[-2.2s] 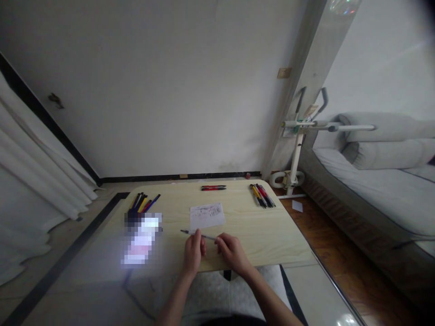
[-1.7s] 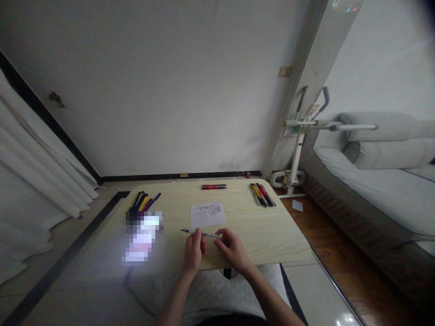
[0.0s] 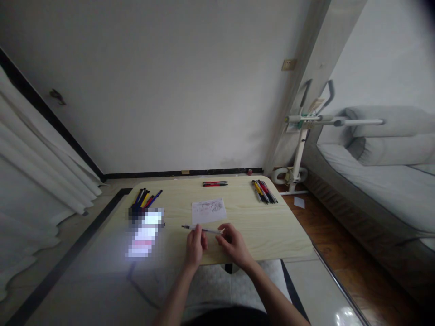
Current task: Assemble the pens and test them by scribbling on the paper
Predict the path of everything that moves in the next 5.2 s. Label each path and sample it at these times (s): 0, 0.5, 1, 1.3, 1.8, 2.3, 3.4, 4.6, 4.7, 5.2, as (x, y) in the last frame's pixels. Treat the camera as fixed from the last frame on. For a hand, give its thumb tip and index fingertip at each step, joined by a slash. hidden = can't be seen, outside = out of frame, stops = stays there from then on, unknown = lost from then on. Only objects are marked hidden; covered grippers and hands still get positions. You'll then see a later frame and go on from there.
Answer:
right hand: (219, 236)/(219, 231) (221, 233)/(218, 239) (221, 233)/(218, 235) (220, 235)/(218, 233) (222, 233)/(219, 242) (221, 235)/(219, 239) (221, 234)/(217, 241) (222, 232)/(218, 241) (222, 232)/(219, 242) (221, 235)/(219, 236)

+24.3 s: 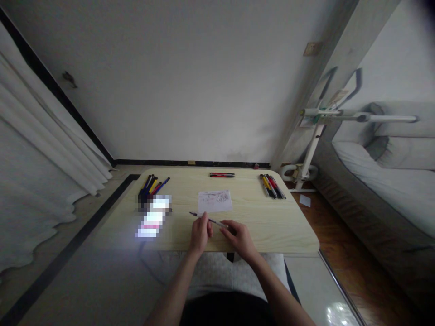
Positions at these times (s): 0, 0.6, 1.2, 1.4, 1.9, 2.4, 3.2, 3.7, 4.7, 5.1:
right hand: (222, 230)/(220, 224) (229, 224)/(223, 220) (228, 225)/(228, 225) (225, 227)/(228, 227) (228, 224)/(227, 225) (227, 227)/(228, 224) (228, 224)/(225, 233) (227, 225)/(224, 230) (226, 227)/(225, 227) (227, 225)/(225, 234)

